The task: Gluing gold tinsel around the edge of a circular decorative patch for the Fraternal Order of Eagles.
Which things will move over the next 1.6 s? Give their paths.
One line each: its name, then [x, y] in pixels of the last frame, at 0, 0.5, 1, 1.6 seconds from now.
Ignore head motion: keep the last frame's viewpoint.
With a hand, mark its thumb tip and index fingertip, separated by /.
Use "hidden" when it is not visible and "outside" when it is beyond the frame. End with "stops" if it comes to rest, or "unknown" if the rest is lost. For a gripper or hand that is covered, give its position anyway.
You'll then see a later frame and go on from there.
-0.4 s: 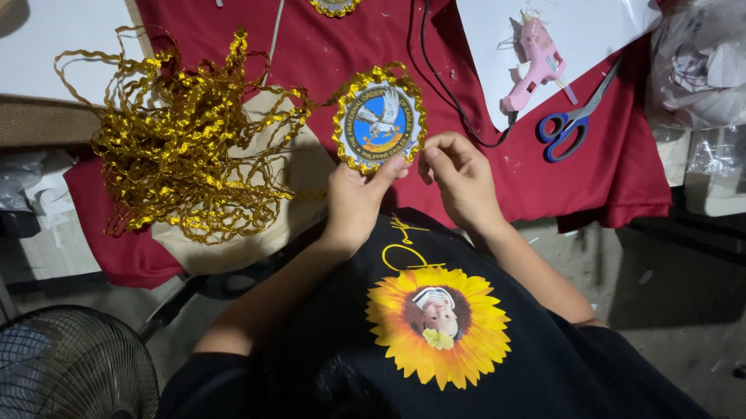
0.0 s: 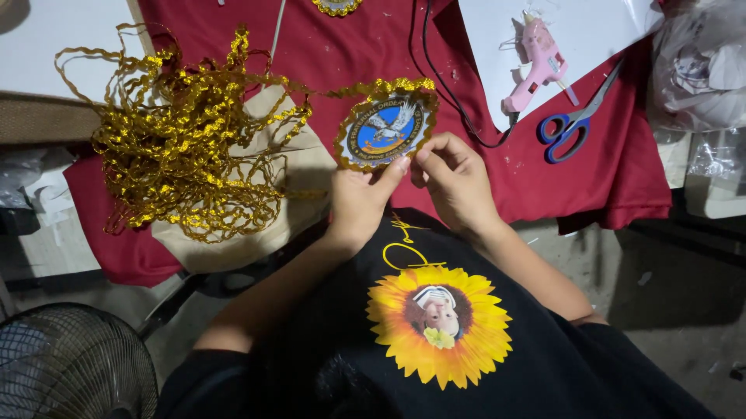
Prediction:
round eagle patch with gold tinsel edge: [386, 127] [393, 125] [404, 123] [393, 107]
left hand: [402, 163]/[401, 148] [413, 168]/[417, 158] [419, 180]/[423, 169] [412, 156]/[413, 139]
right hand: [424, 153]/[422, 153] [435, 165]/[432, 158] [445, 173]/[439, 172] [426, 149]/[429, 142]

